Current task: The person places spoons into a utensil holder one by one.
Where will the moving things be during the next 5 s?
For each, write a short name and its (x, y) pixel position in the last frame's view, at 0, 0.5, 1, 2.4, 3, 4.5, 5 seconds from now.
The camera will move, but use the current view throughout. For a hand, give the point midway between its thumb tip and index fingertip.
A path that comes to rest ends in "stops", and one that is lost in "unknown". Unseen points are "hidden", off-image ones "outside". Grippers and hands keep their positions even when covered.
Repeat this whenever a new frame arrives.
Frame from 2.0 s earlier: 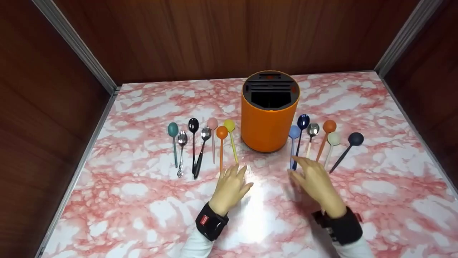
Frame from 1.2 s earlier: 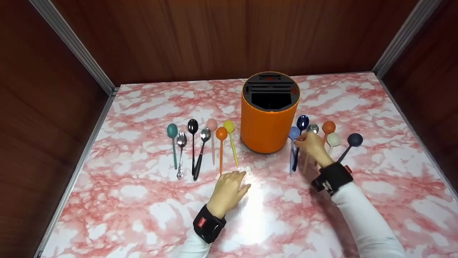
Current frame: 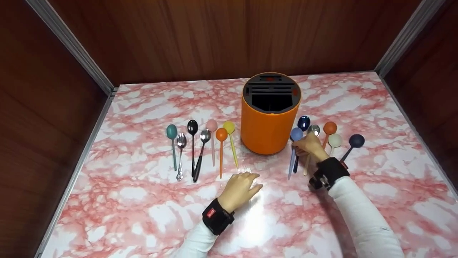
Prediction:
light blue plastic spoon: (294, 149) (295, 154) (291, 157) (294, 154) (296, 147) (302, 115) (305, 103)
left hand: (264, 178) (277, 173) (287, 175) (288, 174) (289, 168) (294, 137) (295, 125)
right hand: (297, 143) (298, 147) (293, 150) (299, 147) (302, 140) (306, 105) (311, 92)

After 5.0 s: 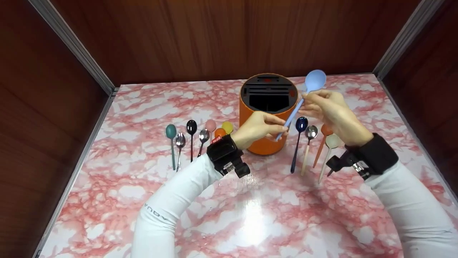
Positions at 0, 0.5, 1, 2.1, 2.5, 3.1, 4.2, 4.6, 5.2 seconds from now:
light blue plastic spoon: (301, 103) (303, 89) (307, 78) (299, 78) (293, 84) (290, 89) (268, 103) stops
left hand: (291, 126) (286, 119) (279, 126) (270, 148) (269, 152) (267, 158) (262, 166) stops
right hand: (307, 92) (307, 81) (310, 69) (305, 70) (299, 76) (292, 84) (312, 87) (315, 98) (317, 115)

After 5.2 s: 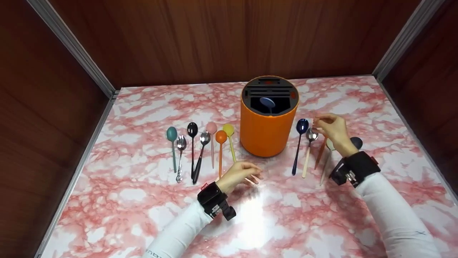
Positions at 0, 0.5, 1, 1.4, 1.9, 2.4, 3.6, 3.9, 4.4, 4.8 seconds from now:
steel spoon with cream handle: (308, 151) (308, 151) (308, 151) (308, 151) (309, 152) (310, 153) (307, 152) (304, 154) (296, 156) (295, 155)
left hand: (264, 169) (266, 170) (266, 170) (266, 171) (268, 173) (270, 174) (276, 174) (279, 174) (286, 175) (290, 176)
right hand: (318, 117) (317, 127) (317, 136) (316, 141) (313, 148) (312, 148) (308, 146) (306, 146) (298, 148) (296, 148)

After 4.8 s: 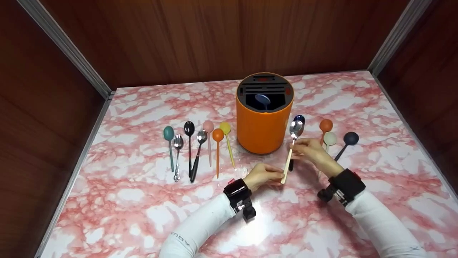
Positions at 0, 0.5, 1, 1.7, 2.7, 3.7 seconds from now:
steel spoon with cream handle: (291, 151) (290, 149) (294, 136) (296, 118) (286, 101) (286, 70)
left hand: (288, 173) (291, 168) (294, 158) (296, 143) (290, 127) (281, 110)
right hand: (292, 144) (294, 140) (297, 127) (299, 109) (288, 92) (288, 63)

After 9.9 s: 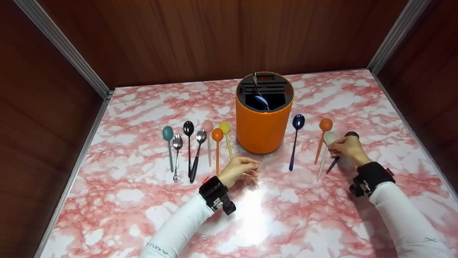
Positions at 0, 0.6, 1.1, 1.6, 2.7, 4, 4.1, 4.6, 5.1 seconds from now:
pale green plastic spoon: (325, 155) (324, 154) (324, 155) (321, 151) (298, 155) (285, 158) (285, 157) (287, 152) (290, 146)
left hand: (262, 162) (262, 163) (263, 164) (265, 163) (275, 167) (285, 172) (286, 172) (287, 167) (289, 161)
right hand: (331, 143) (327, 146) (326, 145) (324, 141) (305, 143) (290, 147) (291, 147) (292, 142) (294, 135)

